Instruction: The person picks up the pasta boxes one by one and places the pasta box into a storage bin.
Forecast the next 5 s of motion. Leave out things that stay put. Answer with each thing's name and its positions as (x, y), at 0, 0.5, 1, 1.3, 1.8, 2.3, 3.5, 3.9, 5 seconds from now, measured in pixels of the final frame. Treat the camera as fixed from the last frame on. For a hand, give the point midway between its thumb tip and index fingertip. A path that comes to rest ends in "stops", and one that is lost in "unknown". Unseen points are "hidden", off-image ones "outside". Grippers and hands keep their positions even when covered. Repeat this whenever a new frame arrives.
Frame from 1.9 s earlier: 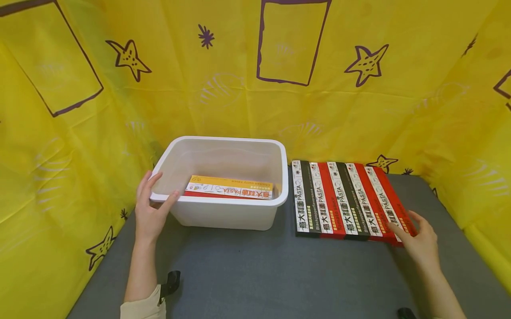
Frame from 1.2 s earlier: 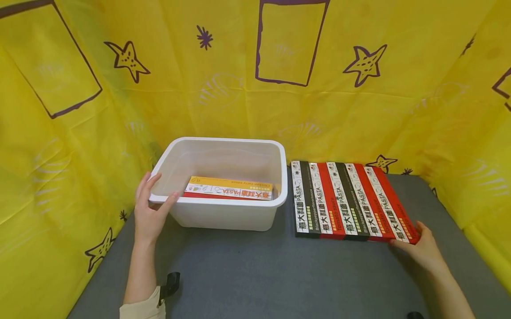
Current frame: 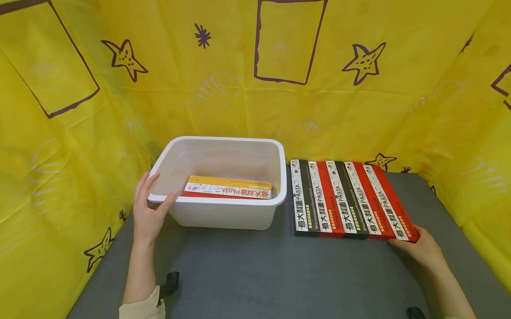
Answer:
red pasta box: (389, 200) (391, 199) (394, 199) (396, 197) (400, 196) (405, 196) (371, 179) (352, 174) (285, 188)
right hand: (399, 234) (407, 231) (414, 226) (415, 223) (420, 215) (428, 212) (420, 194) (406, 186) (342, 184)

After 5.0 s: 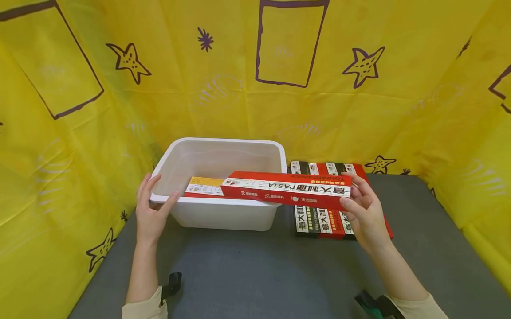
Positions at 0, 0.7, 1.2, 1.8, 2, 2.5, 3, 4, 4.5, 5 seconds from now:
red pasta box: (286, 189) (269, 185) (262, 185) (251, 186) (246, 187) (235, 189) (226, 194) stops
right hand: (342, 184) (319, 174) (304, 172) (286, 174) (283, 176) (272, 180) (278, 182) (315, 190) (336, 195) (371, 204)

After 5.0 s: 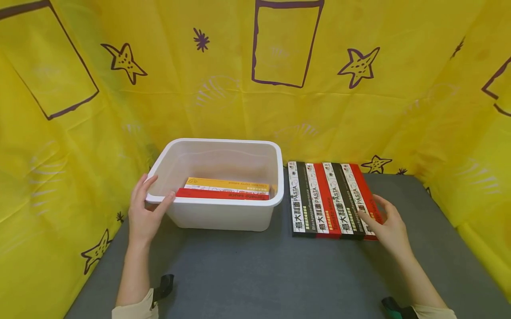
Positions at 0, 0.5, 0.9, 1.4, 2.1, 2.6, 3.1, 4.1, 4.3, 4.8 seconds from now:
red pasta box: (363, 199) (363, 199) (363, 198) (363, 199) (364, 199) (363, 199) (365, 198) (371, 196) (374, 196) (376, 195)
right hand: (367, 203) (374, 217) (373, 221) (374, 224) (374, 224) (373, 225) (377, 227) (390, 221) (393, 218) (397, 215)

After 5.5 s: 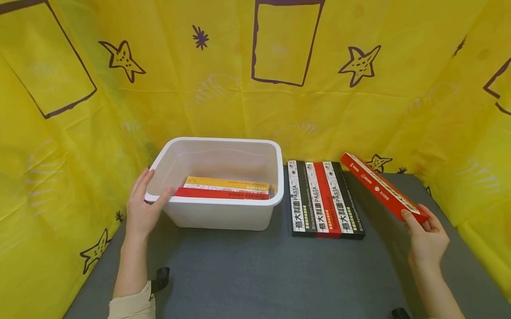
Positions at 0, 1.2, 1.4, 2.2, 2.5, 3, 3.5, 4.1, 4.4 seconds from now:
red pasta box: (382, 187) (308, 175) (295, 175) (272, 173) (266, 174) (258, 174) (249, 173) (236, 174) (225, 180)
right hand: (411, 207) (358, 184) (342, 181) (309, 172) (297, 169) (284, 168) (280, 162) (270, 168) (271, 169)

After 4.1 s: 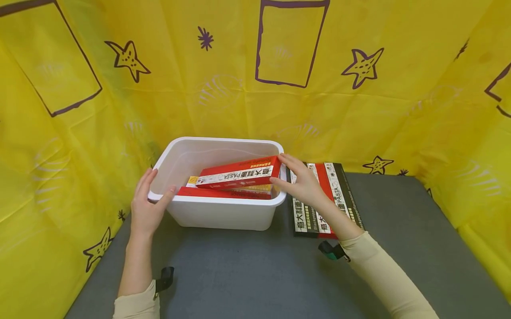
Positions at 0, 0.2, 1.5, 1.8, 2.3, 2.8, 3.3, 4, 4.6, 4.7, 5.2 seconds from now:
black pasta box: (343, 196) (343, 196) (343, 196) (343, 196) (343, 196) (343, 196) (351, 196) stops
right hand: (273, 168) (274, 169) (318, 188) (326, 194) (345, 203) (352, 215) (353, 222) (353, 224) (359, 225) stops

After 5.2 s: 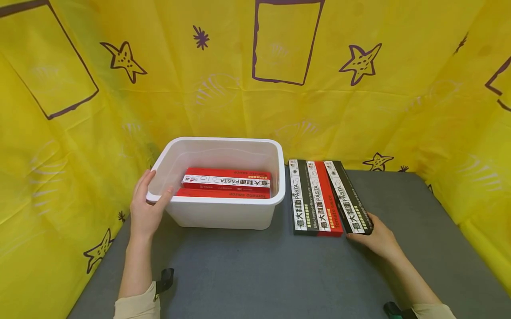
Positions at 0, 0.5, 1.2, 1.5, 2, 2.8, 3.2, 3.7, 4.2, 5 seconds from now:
black pasta box: (347, 196) (354, 193) (361, 189) (365, 189) (368, 181) (343, 169) (316, 176) (288, 181) (271, 182) (246, 186)
right hand: (357, 226) (368, 214) (382, 200) (389, 200) (402, 194) (400, 180) (373, 179) (341, 172) (317, 162) (288, 171)

